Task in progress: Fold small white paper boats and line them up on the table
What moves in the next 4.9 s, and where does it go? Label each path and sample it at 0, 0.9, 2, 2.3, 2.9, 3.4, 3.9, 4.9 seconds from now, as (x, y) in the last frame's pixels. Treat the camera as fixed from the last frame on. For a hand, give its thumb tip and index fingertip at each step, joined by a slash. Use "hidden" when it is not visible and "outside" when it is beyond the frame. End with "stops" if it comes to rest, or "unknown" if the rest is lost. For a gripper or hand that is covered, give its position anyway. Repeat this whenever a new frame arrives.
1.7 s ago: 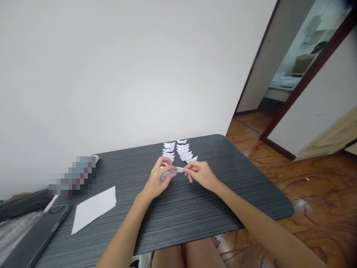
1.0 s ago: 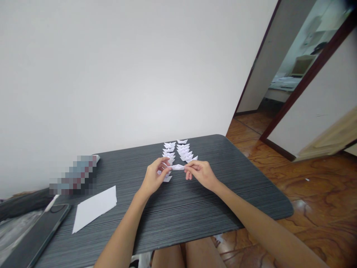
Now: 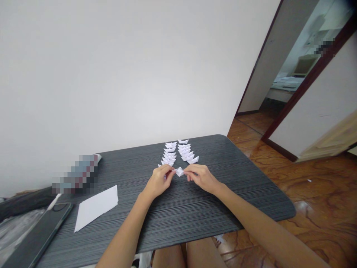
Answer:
white paper boat: (180, 172) (176, 180) (158, 162) (151, 152) (157, 146) stops
left hand: (175, 172)/(175, 174) (175, 175)/(175, 184) (154, 163)/(157, 164) (147, 153)/(149, 156) (152, 147)/(153, 150) (153, 147)/(154, 146) unknown
right hand: (186, 173)/(184, 176) (185, 178)/(179, 181) (165, 161)/(165, 163) (181, 146)/(179, 147) (191, 144)/(188, 147) (190, 145)/(188, 149) (191, 146)/(189, 150) (189, 151)/(188, 155)

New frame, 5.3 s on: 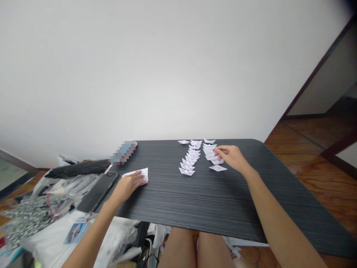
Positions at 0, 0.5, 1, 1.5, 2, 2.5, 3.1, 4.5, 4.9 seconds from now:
white sheet of paper: (137, 176) (186, 174) (207, 148) (203, 153) (202, 155) (203, 158) (204, 159) (206, 158) (203, 156)
left hand: (145, 181)/(145, 177) (177, 155)/(178, 162) (198, 145)/(202, 146) (202, 155)/(198, 144) (197, 151)/(196, 146) (199, 153)/(199, 149) (198, 152)/(197, 150) (202, 155)/(201, 158) (199, 152)/(198, 157)
right hand: (215, 150)/(214, 155) (204, 171)/(193, 165) (214, 146)/(207, 144) (212, 151)/(202, 147) (204, 153)/(202, 145) (205, 151)/(206, 152) (205, 152)/(206, 154) (207, 150)/(206, 148) (204, 152)/(201, 152)

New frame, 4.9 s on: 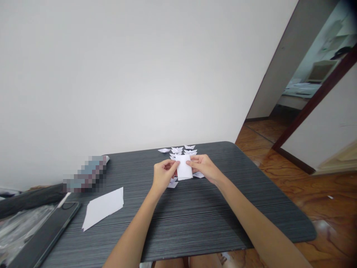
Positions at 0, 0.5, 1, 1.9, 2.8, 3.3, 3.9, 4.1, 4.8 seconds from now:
left hand: (180, 163)/(179, 168) (180, 163)/(180, 166) (180, 163)/(179, 168) (176, 160)/(175, 166) (180, 163)/(179, 165) (176, 166)/(179, 167) (180, 164)/(179, 160) (181, 165)/(181, 162) (184, 167)/(183, 164)
right hand: (186, 162)/(183, 161) (186, 163)/(183, 161) (187, 160)/(186, 165) (184, 170)/(185, 173) (187, 162)/(182, 159) (190, 166)/(188, 167) (190, 164)/(185, 158) (189, 164)/(186, 163) (187, 166)/(185, 169)

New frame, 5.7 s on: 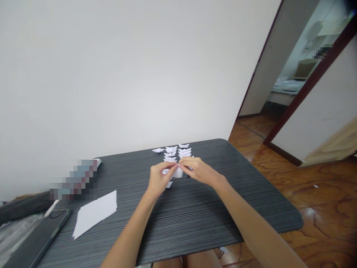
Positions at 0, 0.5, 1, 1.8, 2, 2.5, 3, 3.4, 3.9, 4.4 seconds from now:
white sheet of paper: (177, 172) (175, 167) (177, 169) (177, 169) (176, 169) (175, 168) (171, 165) (175, 163) (175, 161) (179, 165)
left hand: (177, 167)/(178, 165) (172, 163)/(173, 162) (173, 164)/(174, 162) (173, 163)/(173, 162) (172, 163)/(173, 162) (171, 163)/(171, 163) (169, 164)/(169, 165) (177, 163)/(179, 166) (172, 161)/(172, 163) (176, 164)/(177, 165)
right hand: (180, 167)/(179, 172) (177, 164)/(175, 156) (178, 163)/(179, 161) (178, 161)/(179, 162) (176, 164)/(179, 167) (175, 170)/(179, 172) (177, 167)/(174, 166) (180, 160)/(180, 163) (176, 166)/(178, 168) (179, 163)/(174, 158)

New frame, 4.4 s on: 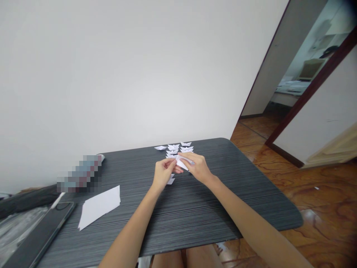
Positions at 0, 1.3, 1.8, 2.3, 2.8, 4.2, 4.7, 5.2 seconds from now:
white sheet of paper: (182, 162) (183, 162) (185, 163) (185, 163) (184, 164) (185, 171) stops
left hand: (179, 161)/(180, 162) (178, 165)/(181, 169) (182, 166)/(183, 174) (181, 165)/(181, 174) (182, 167)/(181, 174) (178, 166)/(182, 167) (177, 168)/(179, 168) (180, 164)/(181, 160)
right hand: (182, 160)/(177, 156) (184, 163)/(180, 163) (187, 163)/(184, 165) (184, 163)/(182, 165) (183, 162)/(181, 156) (183, 165)/(182, 166) stops

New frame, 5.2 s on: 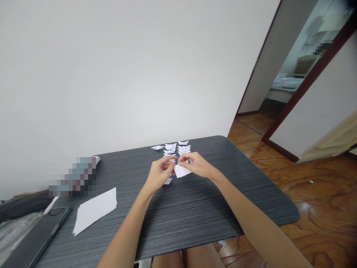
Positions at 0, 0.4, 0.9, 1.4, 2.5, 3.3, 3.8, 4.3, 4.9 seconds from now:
white sheet of paper: (182, 170) (178, 160) (178, 154) (180, 155) (180, 158) (178, 159) (175, 157) (171, 160) (172, 162)
left hand: (176, 164)/(178, 160) (170, 161)/(172, 160) (174, 163)/(176, 161) (174, 163)/(176, 159) (177, 162)/(176, 164) (176, 164)/(176, 159) (171, 157)/(171, 157) (172, 159)/(172, 155) (174, 161)/(172, 160)
right hand: (180, 163)/(178, 166) (177, 170)/(175, 166) (180, 159)/(180, 159) (179, 158)/(180, 158) (179, 160)/(182, 148) (182, 162)/(176, 153) (178, 161)/(175, 147) (173, 163)/(169, 156) (174, 163)/(172, 160)

